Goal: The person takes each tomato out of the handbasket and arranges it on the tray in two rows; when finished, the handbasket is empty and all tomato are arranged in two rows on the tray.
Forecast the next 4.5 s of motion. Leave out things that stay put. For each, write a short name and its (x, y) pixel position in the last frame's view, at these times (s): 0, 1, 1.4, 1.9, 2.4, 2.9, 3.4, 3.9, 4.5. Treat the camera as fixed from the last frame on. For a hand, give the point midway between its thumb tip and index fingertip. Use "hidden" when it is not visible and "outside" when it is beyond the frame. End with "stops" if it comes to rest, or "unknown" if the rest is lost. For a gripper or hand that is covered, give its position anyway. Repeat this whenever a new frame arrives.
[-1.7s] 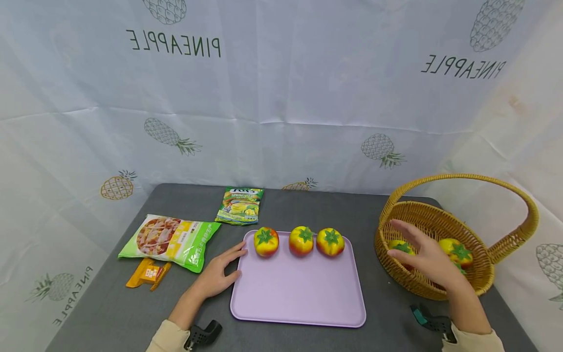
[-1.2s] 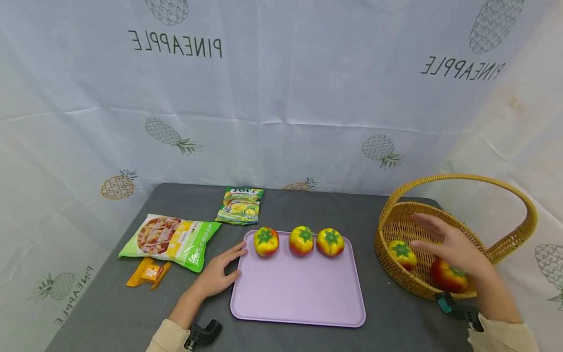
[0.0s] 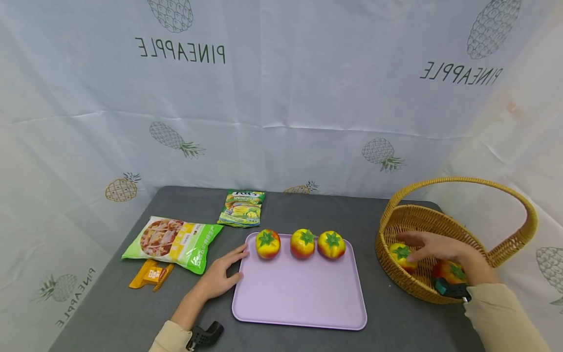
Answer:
yellow and red tomato: (402, 257) (401, 255) (404, 249) (405, 245) (404, 247) (380, 260) (340, 276) (305, 277) (272, 279)
right hand: (406, 248) (403, 251) (407, 245) (409, 241) (410, 244) (385, 257) (343, 274) (308, 275) (272, 277)

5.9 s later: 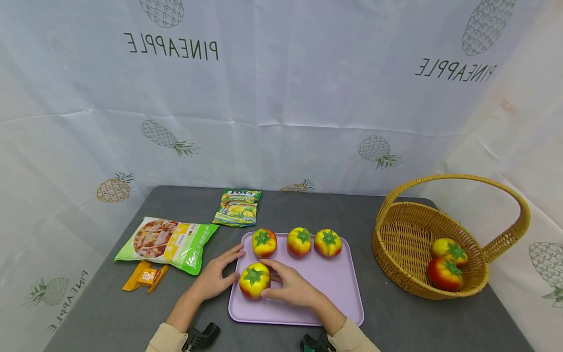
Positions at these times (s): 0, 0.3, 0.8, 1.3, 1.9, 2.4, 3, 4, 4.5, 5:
right hand: (259, 279) (260, 279) (271, 280) (310, 272) (382, 260) (431, 246) (454, 225) (450, 244) (454, 249) (452, 248)

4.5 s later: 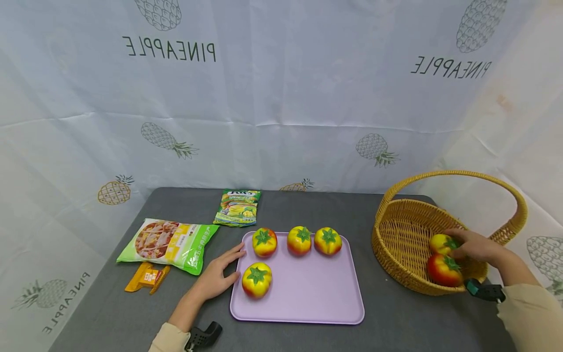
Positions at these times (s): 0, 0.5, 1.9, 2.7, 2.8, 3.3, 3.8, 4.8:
mostly yellow tomato: (446, 245) (445, 244) (413, 236) (365, 257) (358, 260) (319, 270) (303, 278) (299, 279)
right hand: (453, 245) (451, 244) (416, 234) (366, 258) (359, 260) (320, 271) (300, 279) (298, 280)

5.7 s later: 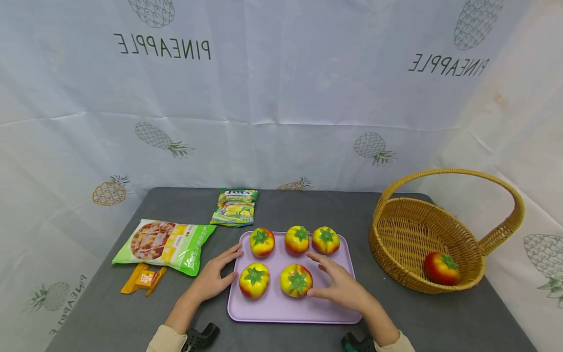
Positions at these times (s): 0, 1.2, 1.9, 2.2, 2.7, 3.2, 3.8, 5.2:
mostly red tomato: (442, 269) (442, 269) (442, 269) (442, 269) (441, 268) (439, 267) (434, 263) (374, 266)
right hand: (307, 276) (430, 255) (454, 254) (451, 256) (447, 263) (445, 265) (436, 261) (378, 266)

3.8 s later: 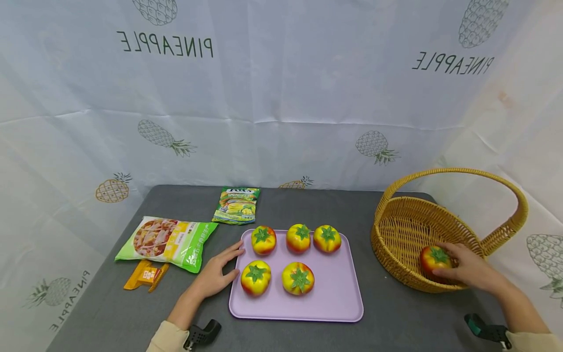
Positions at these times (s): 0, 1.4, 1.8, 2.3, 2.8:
mostly red tomato: (435, 262) (376, 265) (343, 275) (333, 275) (332, 275)
right hand: (438, 260) (379, 265) (345, 273) (333, 274) (331, 273)

